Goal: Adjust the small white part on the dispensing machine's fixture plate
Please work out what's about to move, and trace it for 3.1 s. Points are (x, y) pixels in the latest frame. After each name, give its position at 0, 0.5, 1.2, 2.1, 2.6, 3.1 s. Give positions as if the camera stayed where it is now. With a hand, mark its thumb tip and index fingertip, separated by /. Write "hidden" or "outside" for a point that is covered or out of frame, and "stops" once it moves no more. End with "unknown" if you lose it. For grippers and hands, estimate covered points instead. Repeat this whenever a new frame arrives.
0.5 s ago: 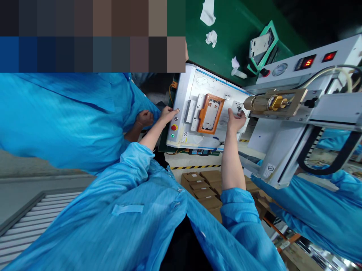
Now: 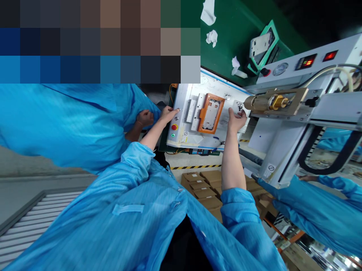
small white part with black marks: (239, 108) (239, 107) (239, 107) (239, 108) (234, 118) (229, 121)
left hand: (178, 110)/(173, 111) (178, 110)/(173, 111) (178, 110)/(173, 111) (178, 110)/(174, 111) (178, 111)/(174, 111) (172, 118)/(170, 120)
right hand: (231, 109)/(240, 110) (231, 109)/(240, 110) (231, 109)/(241, 110) (231, 110)/(241, 110) (227, 119)/(236, 120) (222, 122)/(231, 122)

